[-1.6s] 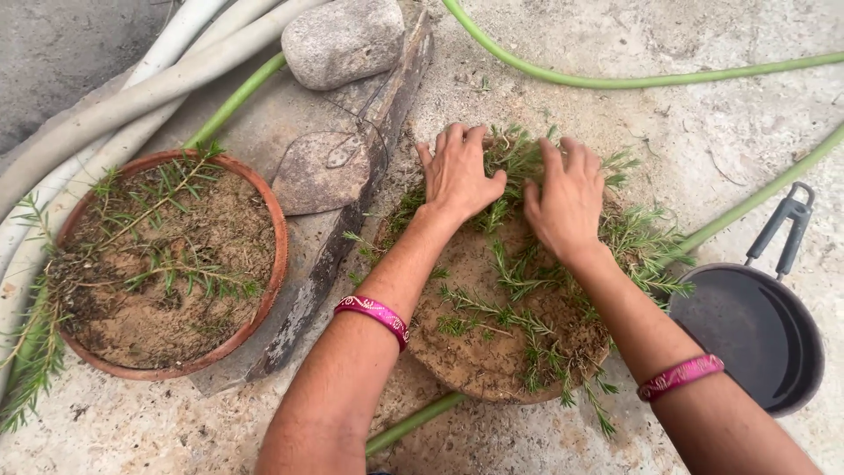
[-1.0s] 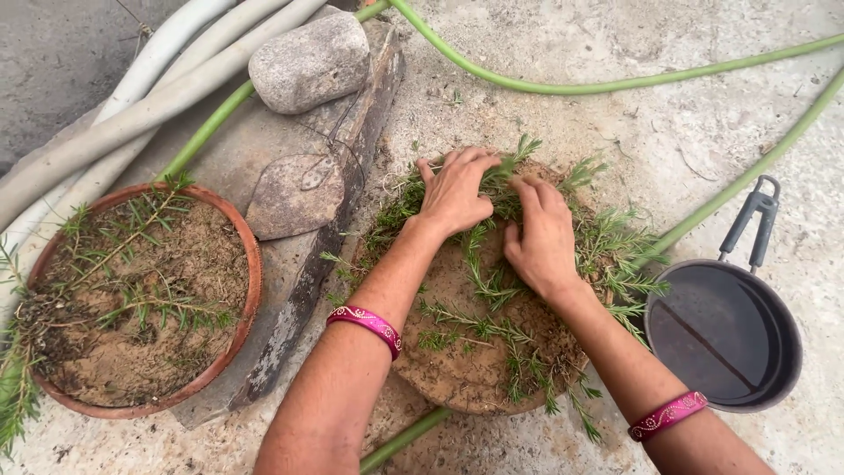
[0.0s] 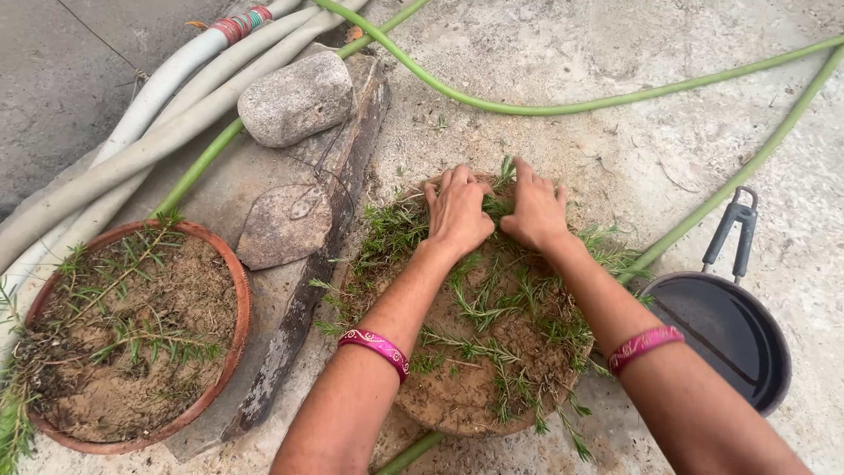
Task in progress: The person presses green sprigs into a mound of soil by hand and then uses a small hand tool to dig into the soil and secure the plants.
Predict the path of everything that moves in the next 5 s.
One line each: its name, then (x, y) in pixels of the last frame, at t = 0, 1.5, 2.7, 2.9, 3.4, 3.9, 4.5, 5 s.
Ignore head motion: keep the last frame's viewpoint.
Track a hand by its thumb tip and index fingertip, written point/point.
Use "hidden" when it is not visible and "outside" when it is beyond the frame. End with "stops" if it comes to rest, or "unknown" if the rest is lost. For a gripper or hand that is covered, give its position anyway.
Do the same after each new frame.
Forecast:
rusty metal hand trowel: (291, 222) (291, 222) (291, 222) (291, 222) (291, 222) (291, 222) (277, 219) (322, 167)
left hand: (477, 225)/(486, 197) (500, 234)/(506, 212) (497, 212)/(498, 185) (502, 215)/(492, 173) (484, 255)/(481, 224) (381, 212)/(372, 197) (284, 166)/(299, 154) (335, 159)/(313, 117)
right hand: (515, 221)/(522, 151) (530, 195)/(527, 158) (505, 252)/(502, 208) (509, 264)/(503, 222) (495, 275)/(486, 249) (386, 221)/(377, 208) (301, 179)/(306, 157) (341, 133)/(346, 129)

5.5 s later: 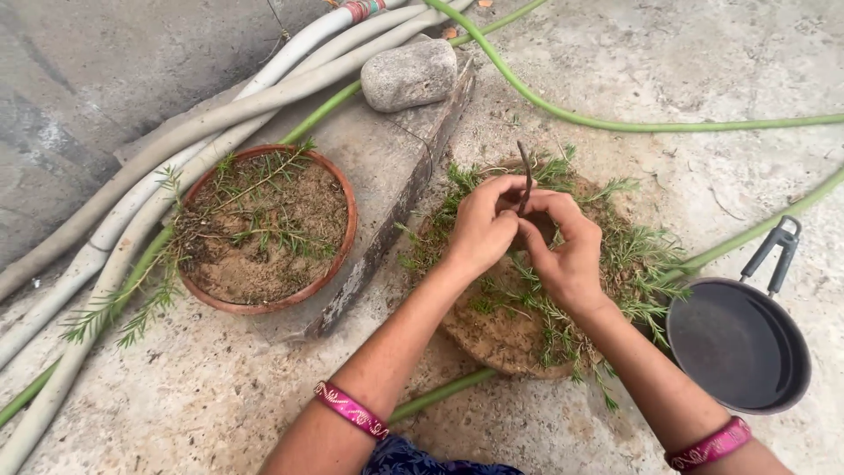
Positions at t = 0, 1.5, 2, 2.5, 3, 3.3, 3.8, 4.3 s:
rusty metal hand trowel: (520, 208) (575, 192) (507, 233) (475, 232) (456, 218) (485, 187) (475, 209) (508, 223)
left hand: (510, 215)/(527, 187) (437, 286)/(451, 269) (436, 292)/(449, 278) (427, 244)/(433, 219) (419, 271)/(416, 238) (441, 330)/(414, 262) (440, 363)/(411, 300) (486, 385)/(484, 321)
right hand: (520, 222)/(528, 206) (593, 178)/(598, 177) (536, 215)/(532, 216) (488, 206)/(489, 202) (483, 186)/(480, 182) (519, 170)/(508, 171) (519, 202)/(517, 199) (529, 225)/(522, 219)

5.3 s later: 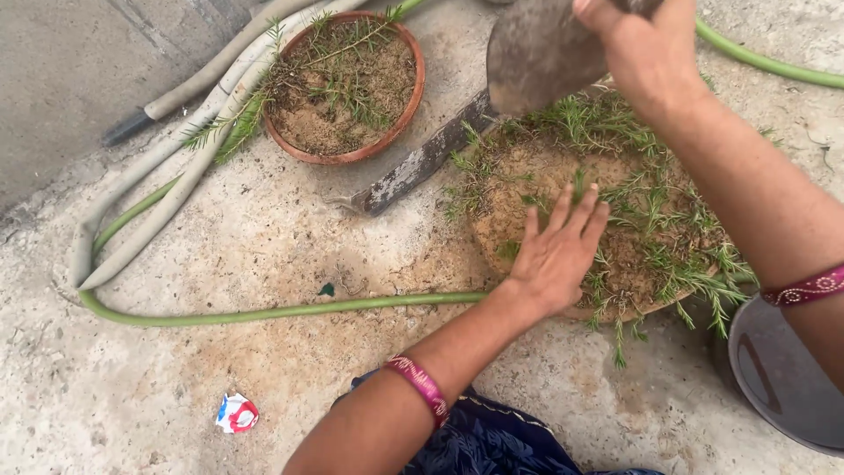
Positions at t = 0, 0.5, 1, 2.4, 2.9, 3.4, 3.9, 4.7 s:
rusty metal hand trowel: (554, 46) (526, 146) (552, 105) (528, 140) (506, 163) (498, 175) (516, 125) (501, 143)
left hand: (550, 262)/(591, 192) (565, 320)/(570, 246) (582, 350)/(582, 257) (587, 345)/(586, 257) (581, 347)/(587, 260) (578, 347)/(585, 263) (583, 349)/(581, 264) (585, 352)/(583, 264)
right hand: (584, 9)/outside (530, 120)/(535, 125) (569, 65)/(578, 72) (546, 103)/(564, 111) (512, 137)/(526, 135) (508, 153)/(520, 153) (550, 93)/(541, 94) (522, 116)/(521, 118)

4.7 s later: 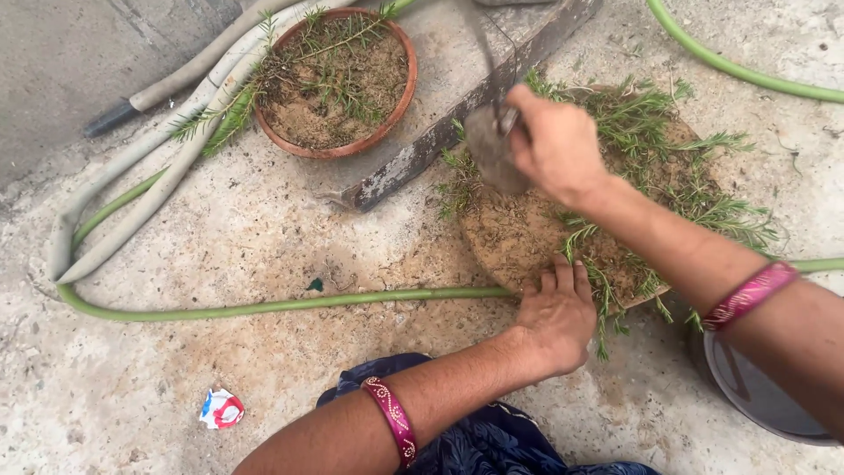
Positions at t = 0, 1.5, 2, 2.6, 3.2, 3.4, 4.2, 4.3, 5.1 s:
rusty metal hand trowel: (496, 142) (543, 156) (556, 128) (555, 126) (550, 133) (532, 145) (571, 126) (568, 128) (536, 119)
left hand: (573, 351)/(573, 265) (471, 192)/(467, 157) (477, 193)/(469, 157) (480, 194)/(472, 156) (470, 195)/(448, 152) (472, 192)/(448, 149) (508, 188)/(513, 142) (500, 192)/(500, 139) (488, 188)/(493, 139)
right hand: (517, 116)/(516, 118) (558, 132)/(567, 131) (571, 96)/(579, 96) (580, 95)/(593, 97) (562, 119)/(572, 120) (555, 128)/(565, 128) (600, 116)/(609, 93) (588, 113)/(600, 109) (565, 117)/(566, 110)

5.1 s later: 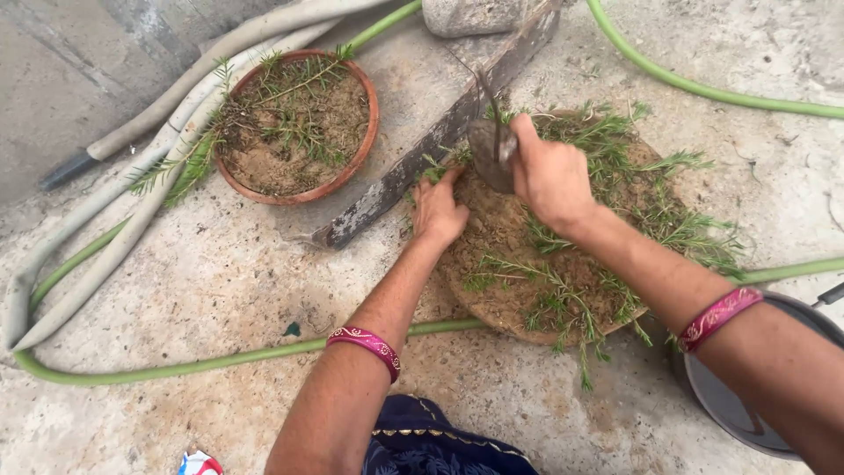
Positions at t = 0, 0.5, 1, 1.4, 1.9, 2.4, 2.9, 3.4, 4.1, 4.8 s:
rusty metal hand trowel: (493, 150) (498, 123) (503, 148) (489, 136) (522, 108) (535, 174) (541, 176) (557, 151) (543, 149) (526, 207)
left hand: (455, 217)/(456, 168) (456, 172)/(462, 164) (449, 176)/(460, 168) (442, 175)/(439, 175) (459, 200)/(451, 164) (473, 205)/(466, 167) (536, 273)/(523, 216) (581, 313)/(574, 243) (589, 322)/(571, 251) (601, 332)/(579, 261)
right hand: (521, 147)/(521, 139) (532, 122)/(530, 104) (525, 142)/(529, 134) (516, 123)/(514, 118) (544, 99)/(554, 85) (554, 175)/(564, 162) (567, 163)/(564, 161) (577, 144)/(590, 140) (561, 130)/(568, 133) (540, 166)/(546, 174)

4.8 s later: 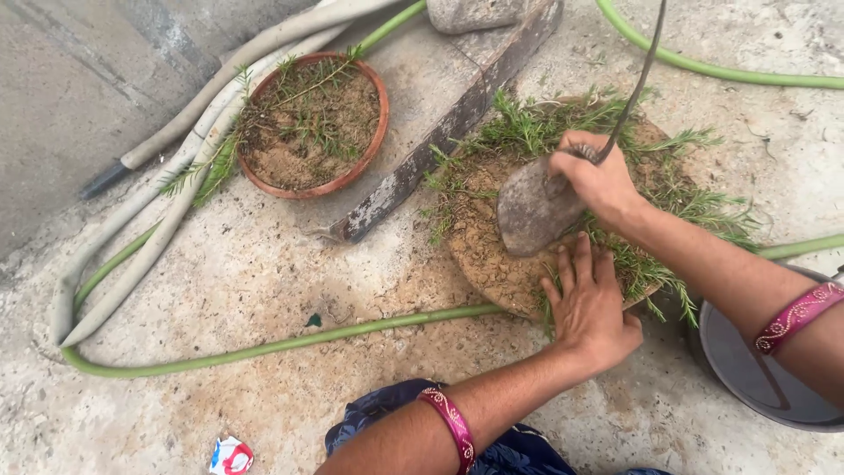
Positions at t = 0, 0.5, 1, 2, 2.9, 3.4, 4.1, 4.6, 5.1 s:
rusty metal hand trowel: (543, 201) (505, 212) (510, 184) (515, 220) (518, 184) (524, 152) (526, 149) (534, 153) (538, 207)
left hand: (623, 321)/(598, 251) (628, 333)/(602, 256) (634, 336)/(610, 260) (637, 341)/(610, 266) (633, 338)/(607, 267) (627, 339)/(608, 274) (619, 342)/(592, 262) (595, 336)/(577, 264) (562, 322)/(537, 247)
right hand: (556, 160)/(563, 167) (481, 207)/(519, 183) (491, 166)/(528, 163) (497, 201)/(529, 191) (510, 161)/(536, 155) (510, 132)/(542, 130) (521, 130)/(553, 125) (535, 136)/(569, 137) (544, 196)/(560, 182)

